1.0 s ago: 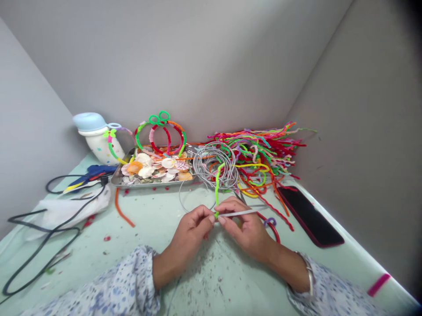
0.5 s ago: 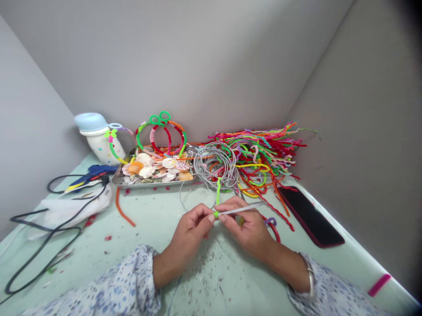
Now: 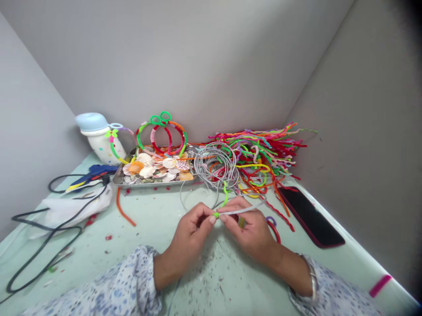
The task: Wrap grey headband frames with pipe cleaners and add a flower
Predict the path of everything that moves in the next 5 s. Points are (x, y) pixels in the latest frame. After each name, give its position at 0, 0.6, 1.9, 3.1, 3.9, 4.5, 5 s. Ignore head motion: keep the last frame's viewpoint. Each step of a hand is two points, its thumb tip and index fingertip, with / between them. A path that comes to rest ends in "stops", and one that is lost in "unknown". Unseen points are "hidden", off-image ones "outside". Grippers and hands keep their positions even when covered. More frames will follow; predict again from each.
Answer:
grey headband frame: (247, 209) (249, 208) (257, 228) (262, 219) (248, 201) (223, 200) (219, 190)
lime green pipe cleaner: (225, 198) (227, 198) (222, 197) (233, 201) (228, 210) (231, 204) (227, 199)
left hand: (215, 216)/(216, 224) (215, 218)/(218, 225) (211, 213)/(214, 213) (215, 210)/(215, 210) (210, 203)/(211, 203) (220, 208)/(220, 207) (215, 199)/(214, 200)
right hand: (222, 216)/(216, 213) (223, 216)/(220, 220) (228, 213)/(217, 204) (234, 206)/(229, 198) (222, 218)/(217, 203) (236, 197)/(227, 199) (236, 200)/(229, 194)

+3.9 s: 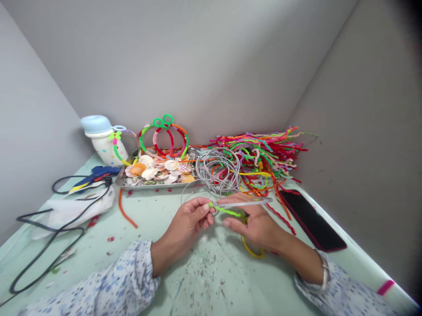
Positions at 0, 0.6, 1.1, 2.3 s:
grey headband frame: (249, 204) (225, 202) (221, 193) (243, 200)
lime green pipe cleaner: (229, 212) (233, 206) (228, 202) (231, 209)
left hand: (212, 205)/(213, 205) (222, 211)/(222, 209) (217, 202)/(216, 202) (220, 207)/(218, 214)
right hand: (224, 220)/(219, 206) (238, 199)/(229, 202) (237, 202)/(231, 196) (225, 211)/(224, 219)

